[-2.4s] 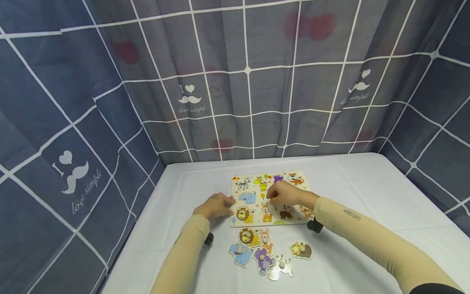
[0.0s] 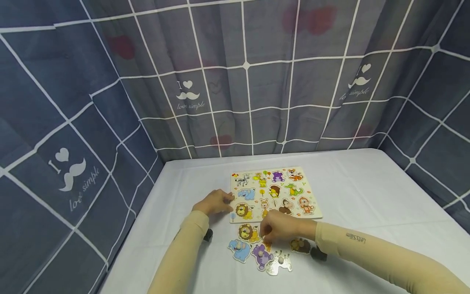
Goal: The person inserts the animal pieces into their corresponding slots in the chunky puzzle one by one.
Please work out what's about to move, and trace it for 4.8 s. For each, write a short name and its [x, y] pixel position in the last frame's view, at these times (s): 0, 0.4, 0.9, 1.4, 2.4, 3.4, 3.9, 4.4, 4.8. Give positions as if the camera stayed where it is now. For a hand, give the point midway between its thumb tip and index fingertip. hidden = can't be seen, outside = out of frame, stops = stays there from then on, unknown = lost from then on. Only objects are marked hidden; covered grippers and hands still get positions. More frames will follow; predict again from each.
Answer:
orange kangaroo puzzle piece: [267, 243] [266, 242] [266, 237] [267, 230] [267, 218] [266, 213] stops
right hand: [262, 244] [262, 243] [262, 236] [263, 229] [263, 217] [263, 212] stops

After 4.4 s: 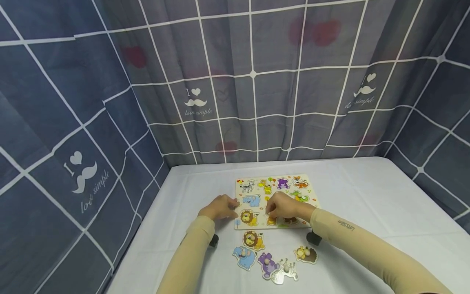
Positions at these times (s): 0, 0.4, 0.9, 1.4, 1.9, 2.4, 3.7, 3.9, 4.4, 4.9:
right hand: [267, 218] [268, 218] [271, 216] [273, 223] [278, 228] [285, 232] [305, 257] stops

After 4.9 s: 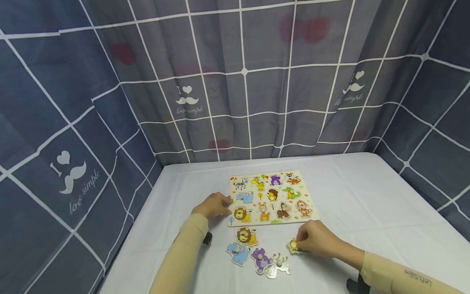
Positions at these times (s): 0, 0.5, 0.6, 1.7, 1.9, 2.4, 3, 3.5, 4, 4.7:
brown and yellow hedgehog puzzle piece: [296, 246] [295, 239] [295, 237] [291, 223] [290, 220] [288, 214] [287, 208] [280, 204] [279, 202] [276, 199]
right hand: [298, 250] [296, 241] [296, 240] [291, 223] [290, 221] [287, 216] [286, 208] [279, 205] [277, 202] [276, 199]

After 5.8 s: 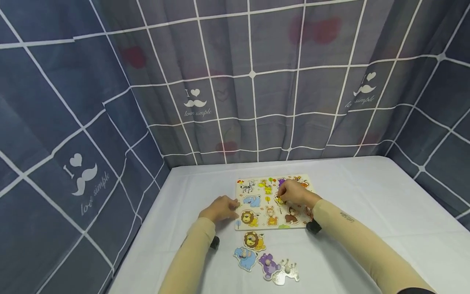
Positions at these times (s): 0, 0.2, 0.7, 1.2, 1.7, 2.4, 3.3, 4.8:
right hand: [279, 199] [279, 199] [277, 199] [278, 196] [271, 202] [260, 231] [263, 270] [264, 267]

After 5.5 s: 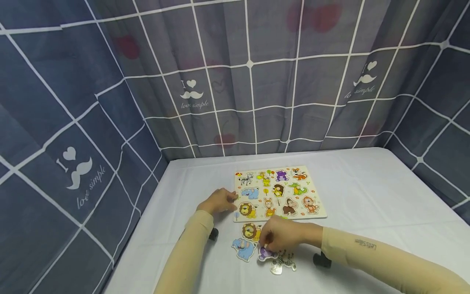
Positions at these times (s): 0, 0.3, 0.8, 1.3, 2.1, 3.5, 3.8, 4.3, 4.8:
purple hippo puzzle piece: [267, 252] [271, 242] [274, 228] [279, 211] [285, 192] [282, 177] stops
right hand: [263, 251] [267, 242] [271, 228] [278, 211] [284, 191] [282, 176] stops

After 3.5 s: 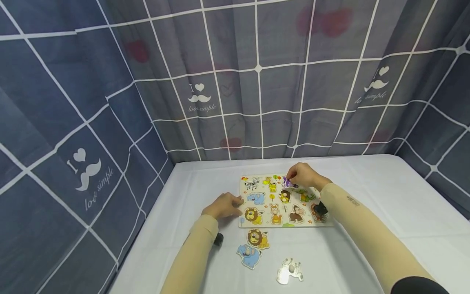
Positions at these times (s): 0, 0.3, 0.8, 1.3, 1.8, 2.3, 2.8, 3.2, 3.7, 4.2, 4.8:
right hand: [289, 182] [289, 181] [287, 182] [286, 182] [286, 182] [285, 183] [288, 178] [287, 176] [278, 193] [269, 211] [261, 232]

